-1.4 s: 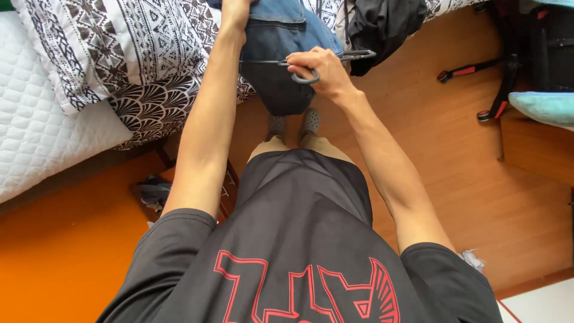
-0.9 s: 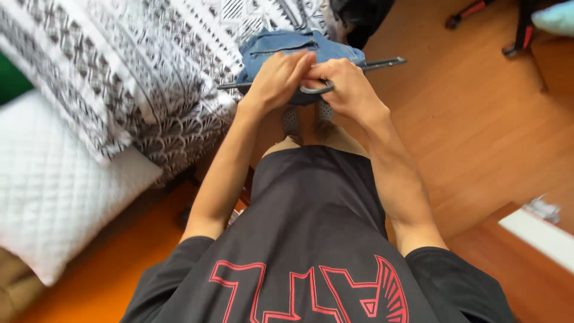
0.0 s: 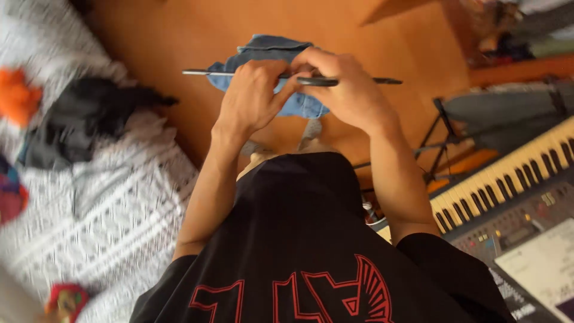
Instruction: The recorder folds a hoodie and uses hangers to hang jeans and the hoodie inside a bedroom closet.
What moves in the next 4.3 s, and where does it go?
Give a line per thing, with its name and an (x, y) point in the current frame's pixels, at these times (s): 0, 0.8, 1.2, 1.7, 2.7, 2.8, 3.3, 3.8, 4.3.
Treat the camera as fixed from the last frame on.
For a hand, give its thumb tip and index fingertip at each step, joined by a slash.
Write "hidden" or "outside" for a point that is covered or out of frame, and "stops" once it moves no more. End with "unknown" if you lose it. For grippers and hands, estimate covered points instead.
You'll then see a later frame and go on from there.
blue jeans: (274, 72) outside outside outside outside outside outside outside outside
dark gray plastic hanger: (296, 77) outside outside outside outside outside outside outside outside
left hand: (301, 82)/(288, 77) outside outside outside outside outside outside unknown
right hand: (294, 85)/(295, 68) (571, 45)/outside outside outside outside outside outside outside outside

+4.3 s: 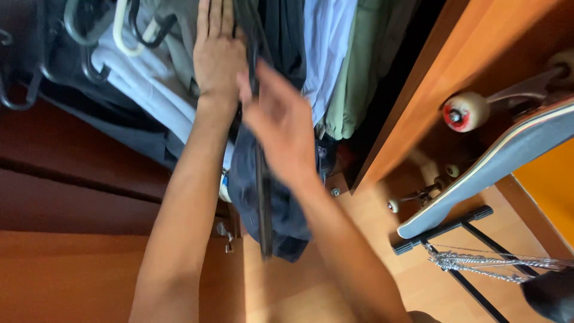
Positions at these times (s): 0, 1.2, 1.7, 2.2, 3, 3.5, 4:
blue jeans: (274, 193) hidden hidden (238, 82) stops
left hand: (245, 40)/(235, 10) outside outside outside (197, 109)/(116, 9) unknown

